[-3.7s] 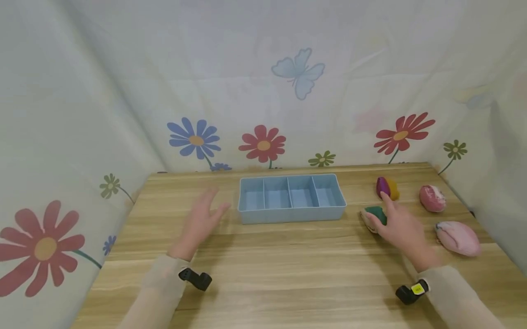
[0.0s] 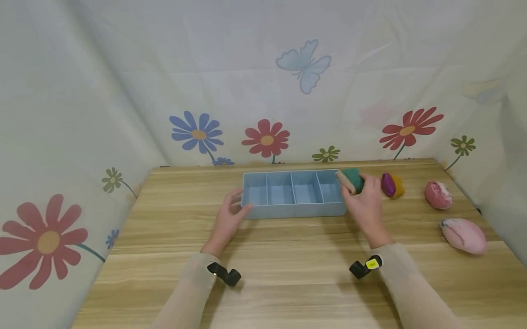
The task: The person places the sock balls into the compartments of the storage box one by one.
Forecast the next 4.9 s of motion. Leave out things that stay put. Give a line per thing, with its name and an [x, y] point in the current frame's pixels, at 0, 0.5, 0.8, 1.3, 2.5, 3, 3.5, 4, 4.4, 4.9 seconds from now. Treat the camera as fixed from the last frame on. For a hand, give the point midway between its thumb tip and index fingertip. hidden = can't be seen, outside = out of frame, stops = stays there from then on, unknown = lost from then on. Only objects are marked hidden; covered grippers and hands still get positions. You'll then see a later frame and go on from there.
green and beige sock ball: [351, 181] [338, 178] [335, 181] [331, 190] [333, 195] stops
right hand: [344, 181] [332, 177] [329, 180] [324, 181] [353, 180] [368, 184] [378, 184] [382, 183] stops

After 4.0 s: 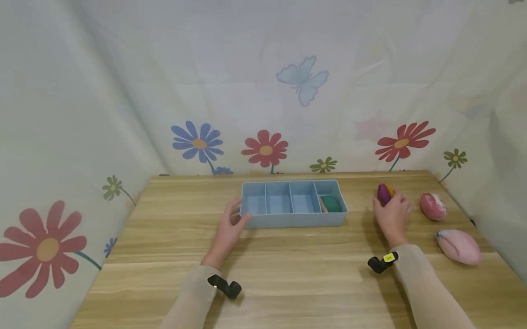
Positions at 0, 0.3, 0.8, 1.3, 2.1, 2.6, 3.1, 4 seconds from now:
purple and mustard sock ball: [387, 194] [387, 194] [387, 195] [386, 194] [383, 197] [380, 192] [372, 187] [354, 182]
right hand: [378, 192] [379, 194] [380, 194] [380, 194] [376, 195] [373, 191] [366, 186] [347, 182]

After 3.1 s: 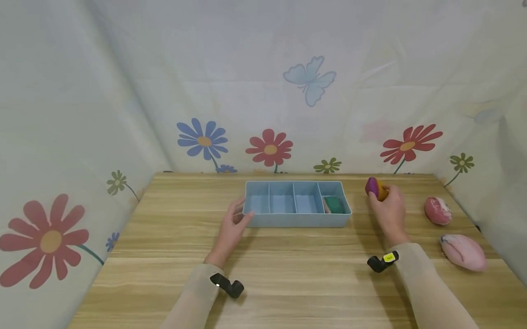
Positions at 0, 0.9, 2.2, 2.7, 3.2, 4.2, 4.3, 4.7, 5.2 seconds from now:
purple and mustard sock ball: [377, 189] [359, 184] [325, 182] [314, 184] [309, 187] [305, 201] [305, 201] [309, 204] [309, 204]
right hand: [370, 188] [351, 183] [317, 183] [307, 186] [302, 188] [297, 199] [297, 198] [300, 193] [313, 193]

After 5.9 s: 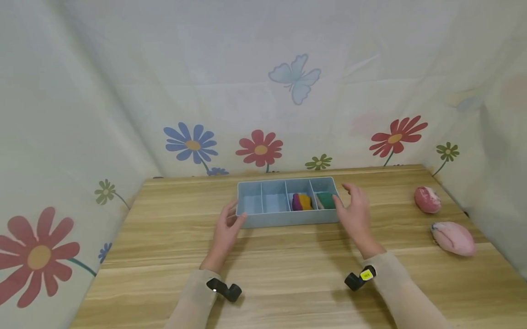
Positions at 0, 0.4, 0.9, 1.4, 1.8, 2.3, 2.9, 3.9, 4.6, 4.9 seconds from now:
right hand: [331, 190] [344, 192] [362, 195] [378, 198] [394, 202] [413, 206] [435, 215] [444, 226] [436, 226] [434, 226]

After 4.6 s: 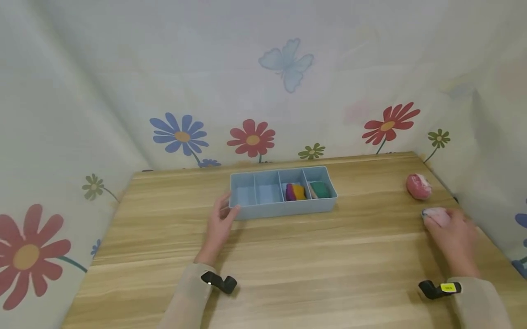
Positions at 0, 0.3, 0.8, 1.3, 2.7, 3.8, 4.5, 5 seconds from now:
light pink sock ball: [441, 220] [439, 218] [434, 218] [429, 215] [386, 193] [361, 186] [341, 181] [324, 181]
right hand: [428, 213] [426, 213] [422, 212] [417, 209] [376, 190] [354, 183] [333, 180] [318, 181]

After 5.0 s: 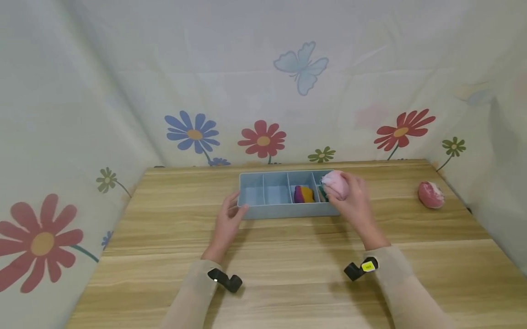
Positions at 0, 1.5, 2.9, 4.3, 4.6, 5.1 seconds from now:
light pink sock ball: [336, 185] [294, 186] [273, 182] [275, 183] [274, 191] [276, 193]
right hand: [328, 184] [287, 186] [268, 180] [266, 183] [266, 187] [279, 180]

